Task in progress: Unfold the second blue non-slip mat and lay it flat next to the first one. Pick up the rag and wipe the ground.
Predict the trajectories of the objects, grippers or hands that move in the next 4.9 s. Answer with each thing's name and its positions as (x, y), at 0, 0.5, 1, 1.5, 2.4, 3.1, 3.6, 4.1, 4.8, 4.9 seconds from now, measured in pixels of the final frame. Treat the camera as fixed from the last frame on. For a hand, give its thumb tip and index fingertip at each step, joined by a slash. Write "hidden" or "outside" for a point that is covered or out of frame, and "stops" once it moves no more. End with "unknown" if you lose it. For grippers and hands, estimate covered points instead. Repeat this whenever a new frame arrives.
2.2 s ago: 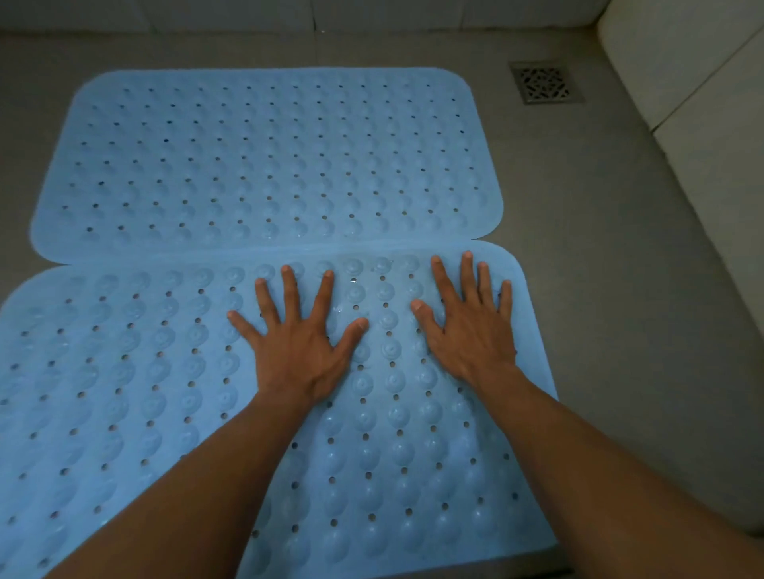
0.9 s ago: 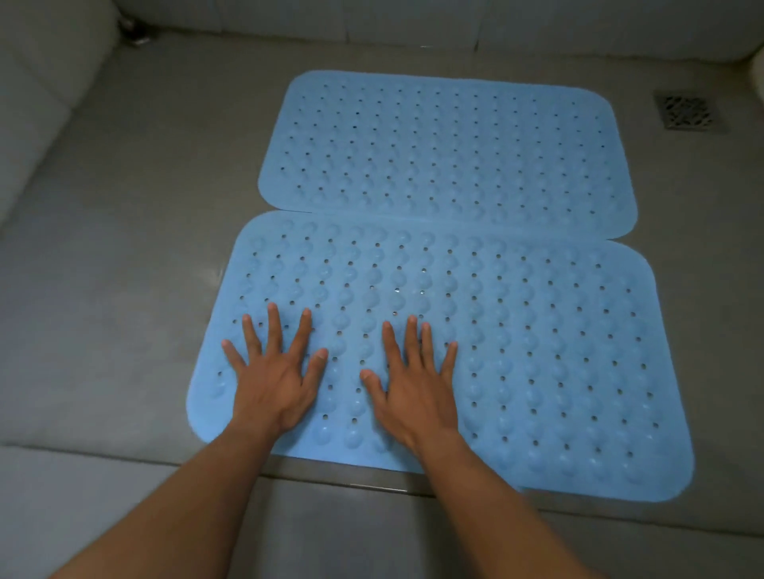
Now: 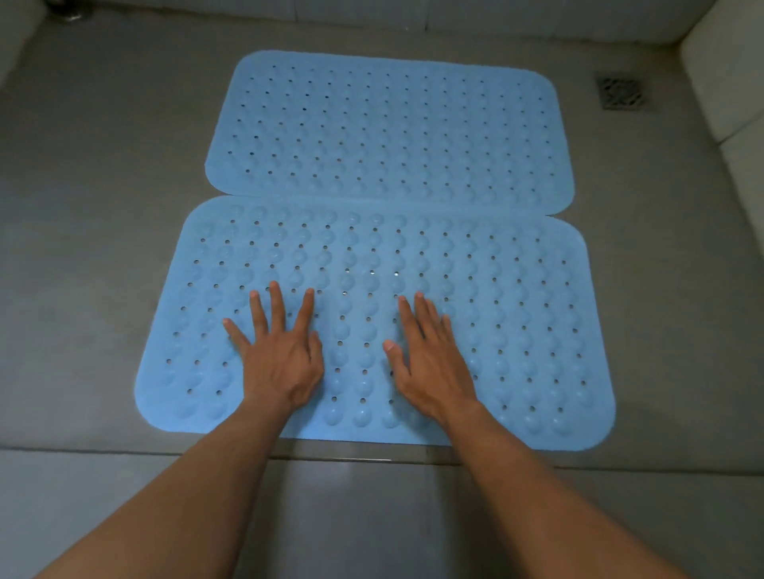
left hand: (315, 328)/(305, 289) (478, 330)/(456, 286) (479, 327)/(456, 285) (495, 280)/(470, 239) unknown
right hand: (390, 340)/(405, 297) (500, 333)/(524, 297) (503, 332)/(528, 297) (542, 294)/(565, 257) unknown

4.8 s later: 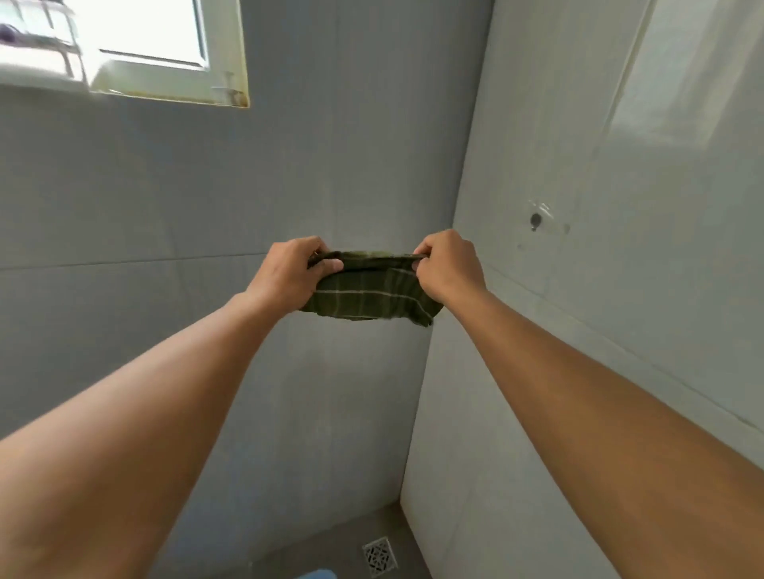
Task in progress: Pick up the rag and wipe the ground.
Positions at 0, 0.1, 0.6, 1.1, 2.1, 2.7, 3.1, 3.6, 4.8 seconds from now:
dark green plaid rag: (370, 288) (316, 314) (144, 444) (133, 547) outside outside outside outside outside
left hand: (339, 258)/(331, 263) (280, 296)/(273, 296) (77, 423)/(69, 443) (84, 552)/(83, 555) outside outside outside outside outside/(225, 576)
right hand: (425, 262)/(414, 262) (382, 286)/(369, 287) (201, 395)/(209, 408) (186, 510)/(185, 517) outside outside outside outside/(225, 576) outside/(244, 568)

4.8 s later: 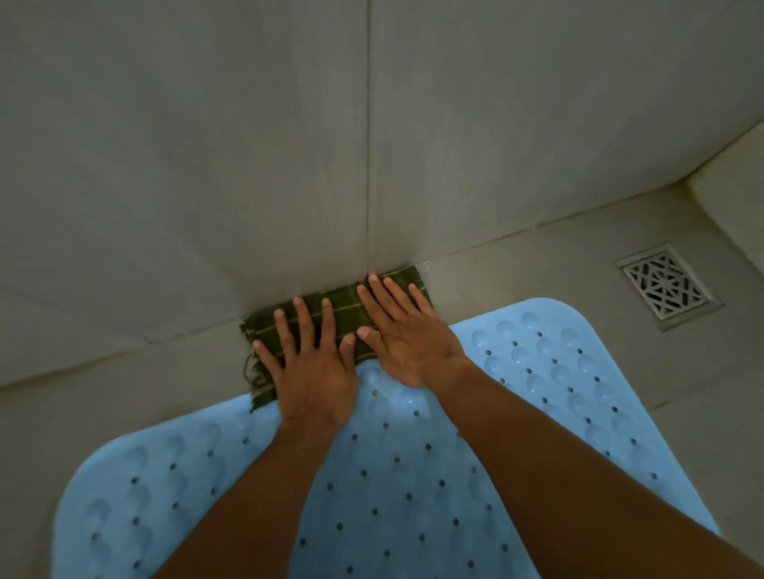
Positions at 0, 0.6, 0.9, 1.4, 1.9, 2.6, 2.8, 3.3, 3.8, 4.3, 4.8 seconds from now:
dark green plaid rag: (341, 326) (447, 296) (450, 293) (467, 283) (554, 269) (670, 340) (670, 338) (675, 339) (732, 375) (731, 379) (726, 378)
left hand: (348, 331)/(322, 297) (456, 303)/(428, 272) (457, 301)/(430, 269) (475, 291)/(447, 261) (564, 276)/(545, 242) (674, 352)/(662, 303) (666, 335)/(643, 290) (665, 335)/(647, 293) (738, 381)/(689, 339) (735, 386)/(693, 346) (737, 388)/(693, 347)
right hand: (364, 326)/(363, 283) (469, 296)/(467, 255) (472, 292)/(470, 253) (487, 285)/(486, 245) (573, 278)/(583, 243) (701, 362)/(712, 329) (697, 359)/(710, 329) (707, 356)/(716, 321) outside/(755, 336) (759, 382)/(746, 335) (756, 380)/(742, 336)

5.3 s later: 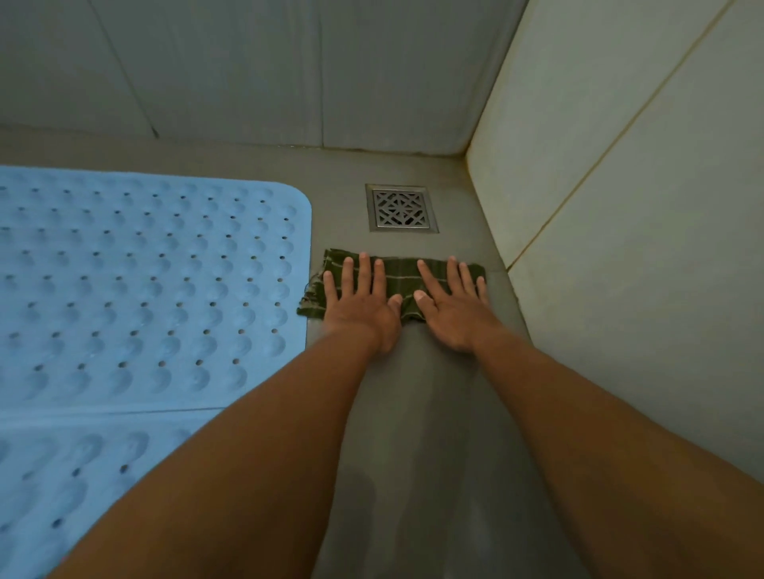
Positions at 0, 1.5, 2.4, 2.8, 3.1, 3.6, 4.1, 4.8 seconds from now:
dark green plaid rag: (399, 286) (425, 481) outside outside outside outside outside outside
left hand: (397, 291)/(377, 255) (417, 503)/(390, 439) outside outside outside outside outside outside
right hand: (419, 291)/(422, 259) (457, 484)/(463, 428) outside outside outside outside outside outside

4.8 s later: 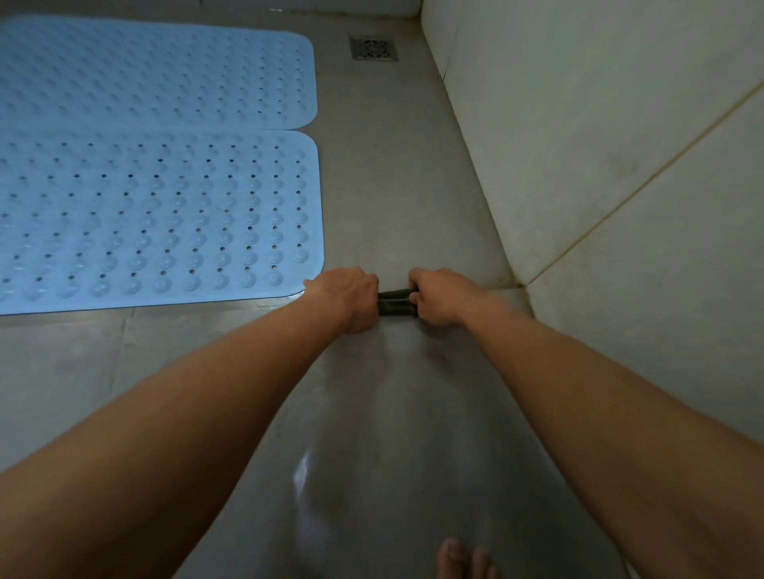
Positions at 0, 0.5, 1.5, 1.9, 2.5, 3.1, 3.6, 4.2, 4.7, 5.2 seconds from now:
dark green plaid rag: (395, 302) (370, 310) (231, 318) (183, 323) (31, 336) outside outside outside outside outside
left hand: (373, 298)/(364, 290) (352, 329)/(341, 295) (198, 333)/(192, 328) (139, 327)/(137, 320) outside outside outside outside outside outside
right hand: (412, 293)/(417, 292) (392, 317)/(394, 291) (252, 333)/(255, 305) (211, 335)/(213, 310) (66, 346)/(67, 329) outside outside outside outside outside

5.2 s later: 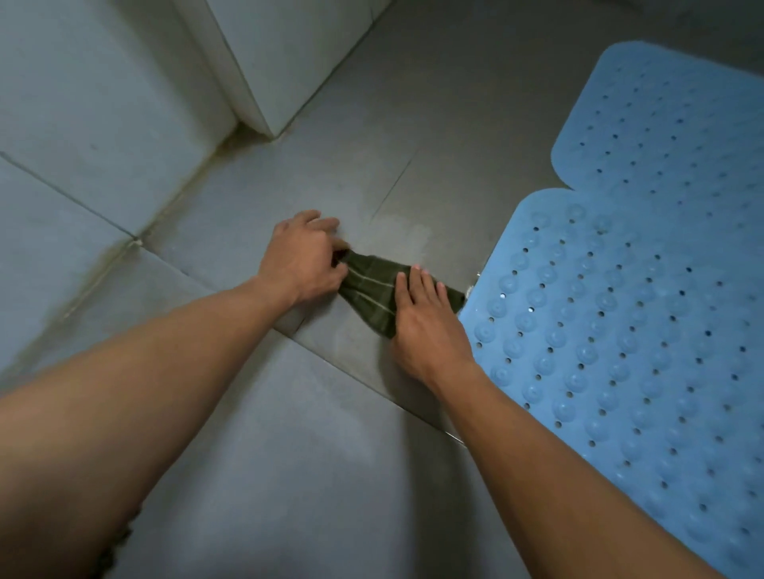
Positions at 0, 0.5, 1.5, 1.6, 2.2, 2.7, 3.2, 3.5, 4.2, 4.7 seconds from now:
dark green plaid rag: (374, 288) (376, 279) (412, 224) (420, 214) (468, 145) (472, 136) (489, 108) (506, 82) (532, 39) (549, 12)
left hand: (344, 262)/(348, 245) (349, 230)/(347, 233) (389, 215)/(381, 189) (397, 204)/(388, 175) (447, 138)/(436, 115) (452, 130)/(440, 107) (470, 99)/(462, 78) (489, 73)/(482, 52) (515, 30)/(511, 12) outside
right hand: (410, 319)/(407, 264) (421, 318)/(413, 266) (424, 239)/(467, 220) (429, 230)/(471, 209) (478, 154)/(515, 135) (487, 142)/(520, 130) (500, 114)/(536, 100) (516, 86)/(551, 73) (540, 44)/(575, 32) (560, 16)/(592, 3)

